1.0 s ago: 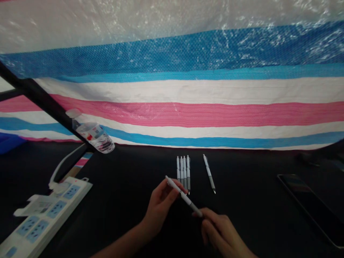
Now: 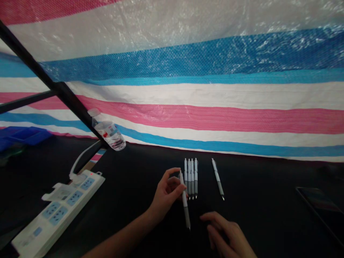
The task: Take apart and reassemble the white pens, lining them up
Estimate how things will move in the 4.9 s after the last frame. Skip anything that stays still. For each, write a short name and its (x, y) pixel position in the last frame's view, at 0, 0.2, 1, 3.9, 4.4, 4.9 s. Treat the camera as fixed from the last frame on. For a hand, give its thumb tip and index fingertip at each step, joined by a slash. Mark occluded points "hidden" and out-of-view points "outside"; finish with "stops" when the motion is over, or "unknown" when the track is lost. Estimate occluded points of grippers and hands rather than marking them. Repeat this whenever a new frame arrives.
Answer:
white pen with gray grip: (185, 201) (185, 199) (180, 178) (184, 177) stops
white pen with gray grip: (218, 178) (218, 178) (218, 178) (218, 178) (217, 177) (220, 195)
left hand: (186, 186)/(180, 173) (186, 185)/(180, 174) (182, 169)/(180, 157) unknown
right hand: (206, 226)/(198, 223) (206, 225)/(199, 223) (205, 224)/(198, 222) (212, 218)/(203, 216) (227, 207)/(211, 191) (227, 216)/(215, 208)

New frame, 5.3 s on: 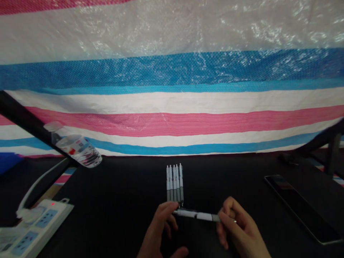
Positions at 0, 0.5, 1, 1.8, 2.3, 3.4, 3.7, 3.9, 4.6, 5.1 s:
white pen with gray grip: (203, 216) (191, 224) (190, 213) (188, 213) (187, 213) (188, 215) (188, 220) (187, 216) (188, 219) (176, 218)
left hand: (181, 242)/(177, 208) (179, 222)/(177, 225) (177, 213)/(175, 212) (174, 212)/(173, 212) (172, 212)/(172, 212) (174, 215)/(172, 218) (175, 217)/(173, 218) (173, 214)/(172, 216) (172, 214)/(171, 214) (171, 208)/(174, 205)
right hand: (220, 209)/(225, 219) (206, 219)/(201, 231) (210, 212)/(205, 226) (211, 209)/(209, 225) (208, 211)/(208, 221) (211, 218)/(206, 215) (212, 220)/(210, 237) (208, 219)/(206, 222) (206, 227)/(206, 237) (192, 251)/(189, 249)

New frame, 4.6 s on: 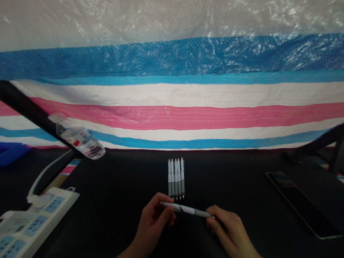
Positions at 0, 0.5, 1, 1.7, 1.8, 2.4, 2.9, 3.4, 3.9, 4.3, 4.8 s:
white pen with gray grip: (170, 179) (170, 179) (170, 179) (170, 179) (170, 179) (170, 179) (170, 179) (170, 179) (171, 180) (176, 180) (180, 179)
white pen with gray grip: (188, 210) (177, 209) (172, 209) (168, 206) (167, 205) (161, 188) (166, 181) (166, 181) (168, 181) (172, 181) (177, 180)
white pen with gray grip: (173, 179) (173, 179) (173, 179) (173, 179) (173, 179) (173, 179) (173, 179) (173, 179) (174, 180) (179, 180) (183, 179)
white pen with gray grip: (176, 178) (176, 178) (176, 178) (176, 178) (176, 178) (176, 178) (176, 178) (176, 178) (177, 180) (182, 179) (186, 179)
white pen with gray grip: (180, 178) (180, 178) (180, 178) (180, 178) (180, 178) (180, 178) (180, 178) (180, 178) (180, 180) (185, 179) (189, 179)
white pen with gray grip: (183, 178) (183, 178) (183, 178) (183, 178) (183, 178) (183, 178) (183, 178) (183, 178) (184, 179) (189, 178) (193, 178)
left hand: (173, 205)/(172, 205) (172, 200)/(175, 196) (171, 196)/(166, 180) (165, 190)/(160, 177) (164, 189)/(158, 176) (162, 177)/(157, 162) (167, 172)/(163, 160) (166, 209)/(172, 178) (170, 201)/(175, 180) (172, 201)/(177, 182) (173, 202)/(184, 188)
right hand: (205, 218)/(205, 227) (191, 239)/(188, 237) (193, 236)/(183, 223) (194, 236)/(183, 224) (193, 236)/(183, 224) (194, 234)/(185, 226) (194, 225)/(186, 218) (196, 209)/(186, 198) (195, 200)/(186, 189) (198, 200)/(188, 183) (203, 200)/(189, 184)

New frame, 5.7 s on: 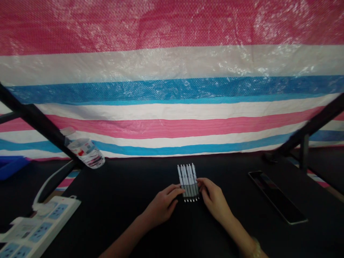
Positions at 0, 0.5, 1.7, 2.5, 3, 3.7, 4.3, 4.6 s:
white pen with gray grip: (182, 183) (182, 182) (182, 182) (182, 182) (182, 189) (174, 200) (178, 202) (177, 201)
left hand: (175, 202)/(187, 193) (174, 202)/(186, 194) (164, 188)/(170, 186) (165, 189)/(171, 186) (167, 189)/(170, 185) (173, 189)/(175, 183) (179, 194)/(177, 191) (177, 191)/(177, 187)
right hand: (204, 188)/(195, 182) (204, 188)/(196, 181) (205, 192)/(195, 188) (182, 208)/(177, 202) (184, 211)/(180, 213) (184, 213)/(179, 213) (180, 218)/(181, 232) (181, 213)/(175, 224)

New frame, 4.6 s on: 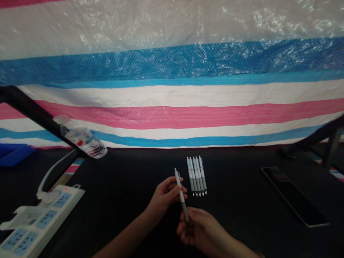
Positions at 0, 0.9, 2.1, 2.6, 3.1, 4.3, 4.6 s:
white pen with gray grip: (182, 196) (180, 196) (172, 189) (174, 191) (180, 195) stops
left hand: (182, 187)/(182, 181) (180, 185)/(180, 179) (168, 173)/(166, 168) (171, 177)/(168, 173) (181, 186)/(178, 182) stops
right hand: (186, 210)/(179, 219) (186, 212)/(181, 218) (182, 239)/(184, 230) (182, 241)/(185, 230) (183, 222)/(188, 222) (185, 211)/(184, 219) (185, 208)/(184, 216)

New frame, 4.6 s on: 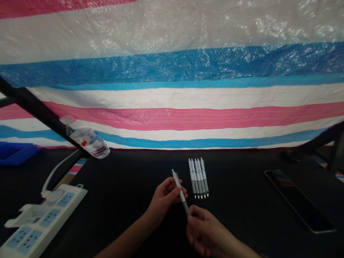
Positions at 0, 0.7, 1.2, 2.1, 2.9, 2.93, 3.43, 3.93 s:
white pen with gray grip: (182, 196) (182, 196) (181, 198) (180, 198) (180, 197) (180, 197) (179, 194) (178, 181)
left hand: (182, 187)/(181, 183) (182, 187)/(183, 182) (183, 188)/(176, 172) (181, 185)/(174, 172) (181, 185)/(173, 172) (181, 185)/(173, 172) (180, 182)/(172, 169) (181, 171)/(174, 159)
right hand: (187, 210)/(186, 219) (187, 211)/(181, 225) (190, 222)/(181, 222) (191, 223)/(183, 224) (188, 221)/(183, 224) (188, 221)/(184, 224) (189, 223)/(183, 222) (193, 221)/(183, 221)

